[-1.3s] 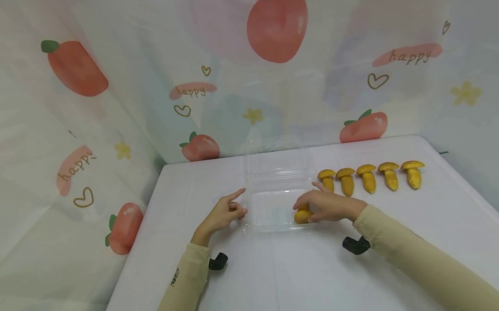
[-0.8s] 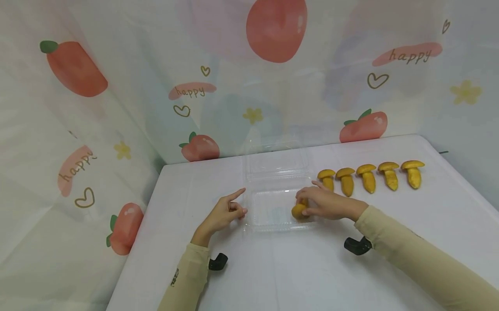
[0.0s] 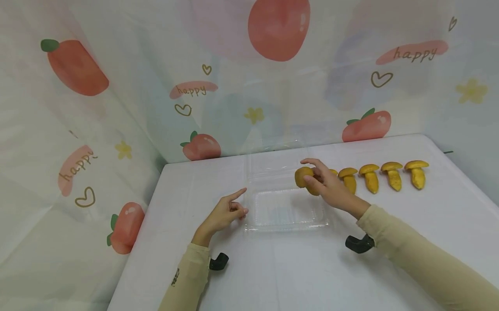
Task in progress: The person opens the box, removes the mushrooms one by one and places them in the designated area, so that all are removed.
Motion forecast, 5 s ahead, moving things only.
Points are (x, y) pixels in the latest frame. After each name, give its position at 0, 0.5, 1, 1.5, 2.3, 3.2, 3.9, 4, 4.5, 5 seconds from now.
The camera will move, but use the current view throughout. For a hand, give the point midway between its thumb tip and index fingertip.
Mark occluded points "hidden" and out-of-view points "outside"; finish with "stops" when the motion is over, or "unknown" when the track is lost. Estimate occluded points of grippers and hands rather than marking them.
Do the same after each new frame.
yellow toy mushroom: (308, 180) (312, 181) (323, 179) (341, 175) (373, 171) (407, 170) (424, 170) (427, 170) (446, 173) (445, 176)
right hand: (310, 170) (314, 172) (324, 169) (342, 164) (377, 158) (411, 156) (431, 155) (435, 154) (459, 159) (460, 167)

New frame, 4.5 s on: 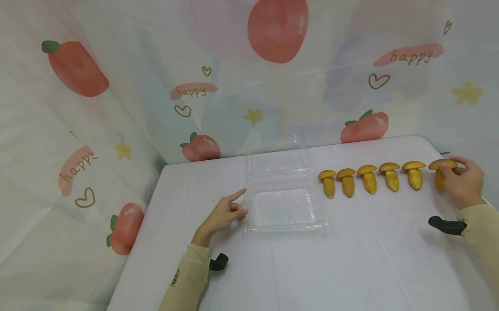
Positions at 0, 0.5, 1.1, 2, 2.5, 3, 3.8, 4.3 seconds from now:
left hand: (255, 200) (255, 200) (256, 200) (255, 200) (256, 199) (256, 198) (251, 195) (246, 195)
right hand: (455, 160) (456, 167) (452, 167) (458, 170) (465, 162) (450, 152) (425, 153) (409, 156)

